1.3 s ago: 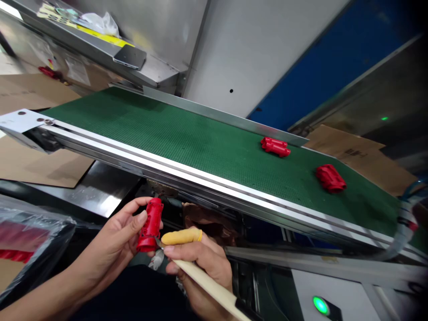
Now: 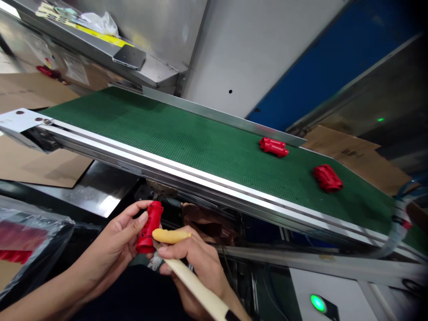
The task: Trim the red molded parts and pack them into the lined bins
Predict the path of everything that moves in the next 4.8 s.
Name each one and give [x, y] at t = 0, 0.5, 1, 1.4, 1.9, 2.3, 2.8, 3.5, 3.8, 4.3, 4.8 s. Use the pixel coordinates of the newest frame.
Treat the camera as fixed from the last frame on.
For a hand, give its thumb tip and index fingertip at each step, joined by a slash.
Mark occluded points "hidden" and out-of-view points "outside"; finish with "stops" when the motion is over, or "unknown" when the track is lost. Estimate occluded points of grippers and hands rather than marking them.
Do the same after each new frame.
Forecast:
cream utility knife: [192, 284] [212, 264] [200, 284] [189, 289] [204, 284] [202, 288] [204, 281] [200, 286] [200, 285] [204, 282] [217, 259]
right hand: [163, 268]/[158, 260] [182, 239]/[184, 231] [164, 266]/[162, 255] [163, 266]/[157, 259] [167, 266]/[166, 256] [165, 265]/[162, 257] [168, 262]/[168, 252] [159, 270]/[158, 260] [162, 265]/[161, 258] [163, 266]/[161, 256] [187, 230]/[181, 223]

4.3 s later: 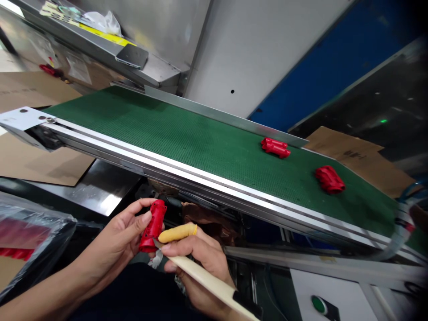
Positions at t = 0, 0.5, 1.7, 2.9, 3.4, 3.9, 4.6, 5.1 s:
red molded plastic part: [153, 226] [154, 230] [145, 221] [148, 224] [147, 224] [147, 226] [145, 224] [145, 222]
cream utility knife: [206, 281] [219, 259] [196, 287] [218, 263] [219, 265] [208, 238] [216, 286] [215, 283]
left hand: [155, 213]/[160, 203] [156, 215]/[163, 208] [148, 221]/[137, 211] [147, 221]/[141, 201] [148, 222]/[140, 203] [145, 220]/[140, 202] stops
right hand: [165, 265]/[163, 255] [188, 230]/[183, 223] [175, 256]/[169, 242] [178, 244]/[175, 238] [179, 244]/[175, 240] [184, 232]/[179, 235] [173, 257]/[172, 246] [174, 255]/[172, 244]

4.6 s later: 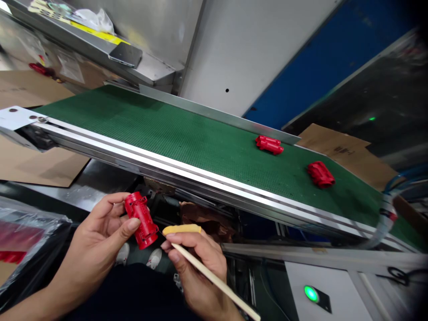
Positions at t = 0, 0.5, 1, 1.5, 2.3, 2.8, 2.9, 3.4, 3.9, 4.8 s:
red molded plastic part: [141, 220] [141, 219] [143, 217] [145, 220] [148, 230] [148, 229] [147, 229] [152, 235] [153, 237] [152, 234]
cream utility knife: [211, 276] [210, 273] [200, 273] [204, 269] [195, 270] [191, 274] [191, 273] [209, 255] [210, 259] [209, 254]
left hand: [140, 216]/[133, 198] [140, 215]/[135, 198] [142, 211]/[137, 197] [144, 220]/[135, 206] [151, 231]/[145, 224] [151, 232]/[144, 223] [150, 231]/[143, 222] [151, 233]/[148, 222] [152, 236]/[149, 223] [149, 236]/[149, 220]
right hand: [169, 251]/[168, 240] [170, 249]/[168, 238] [170, 243]/[165, 233] [175, 237]/[169, 226] [164, 241]/[159, 227] [167, 243]/[160, 230] [168, 244]/[160, 232] [172, 235]/[166, 227] stops

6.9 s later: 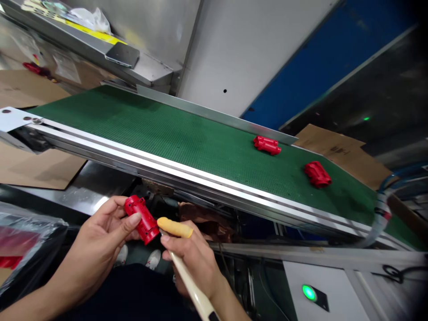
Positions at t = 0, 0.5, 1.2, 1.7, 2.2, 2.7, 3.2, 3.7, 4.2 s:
red molded plastic part: [142, 219] [140, 222] [150, 245] [152, 240] [151, 243] [151, 241] [151, 241] [159, 246] [163, 250]
cream utility knife: [189, 284] [203, 276] [196, 265] [203, 289] [202, 289] [199, 288] [198, 285] [209, 265] [208, 240]
left hand: [142, 214]/[136, 206] [141, 220]/[133, 208] [146, 223]/[162, 227] [149, 235]/[151, 228] [149, 240]/[152, 231] [149, 237]/[148, 230] [149, 239]/[150, 231] [147, 238]/[151, 233] [145, 232]/[159, 229]
right hand: [171, 253]/[165, 241] [168, 255]/[166, 239] [166, 249]/[164, 233] [167, 260]/[162, 245] [166, 259]/[161, 248] [171, 253]/[163, 245] [167, 256]/[161, 243] [175, 249]/[173, 237] [204, 242]/[195, 233]

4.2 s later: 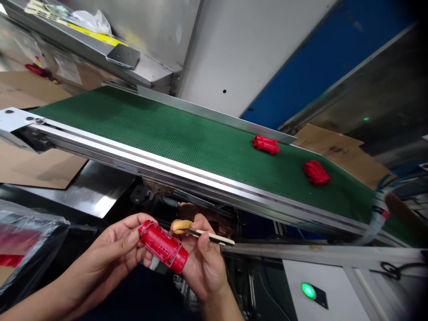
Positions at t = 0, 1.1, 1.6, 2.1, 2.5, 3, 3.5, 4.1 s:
red molded plastic part: [163, 246] [135, 225] [131, 238] [130, 237] [131, 239] [142, 231] [143, 223] [145, 222]
cream utility knife: [207, 235] [204, 276] [188, 290] [189, 292] [190, 287] [212, 260] [229, 268] [194, 289]
left hand: [146, 228]/[159, 226] [149, 235]/[148, 220] [152, 243]/[151, 226] [149, 244]/[148, 228] [151, 245]/[148, 228] [142, 238]/[138, 203] [143, 224]/[141, 196] [139, 223]/[146, 197]
right hand: [203, 237]/[194, 230] [172, 250]/[168, 233] [163, 257]/[154, 246] [168, 260]/[157, 251] [166, 261]/[156, 252] [172, 247]/[172, 241] [203, 306]/[190, 295] [162, 267]/[152, 259]

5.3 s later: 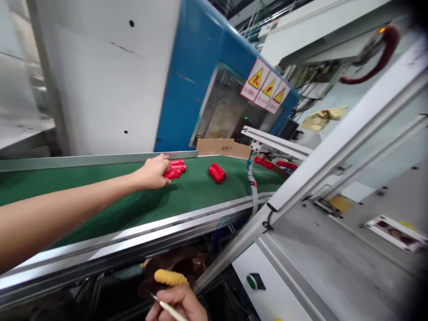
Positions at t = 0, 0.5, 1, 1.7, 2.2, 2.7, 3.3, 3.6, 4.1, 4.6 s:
cream utility knife: hidden hidden [228, 291] outside outside outside outside outside outside outside
red molded plastic part: [215, 175] [215, 175] [180, 221] outside outside outside outside outside outside outside
left hand: [173, 181]/[169, 175] [206, 175]/[213, 167] [190, 227]/[192, 221] outside outside outside outside outside outside outside

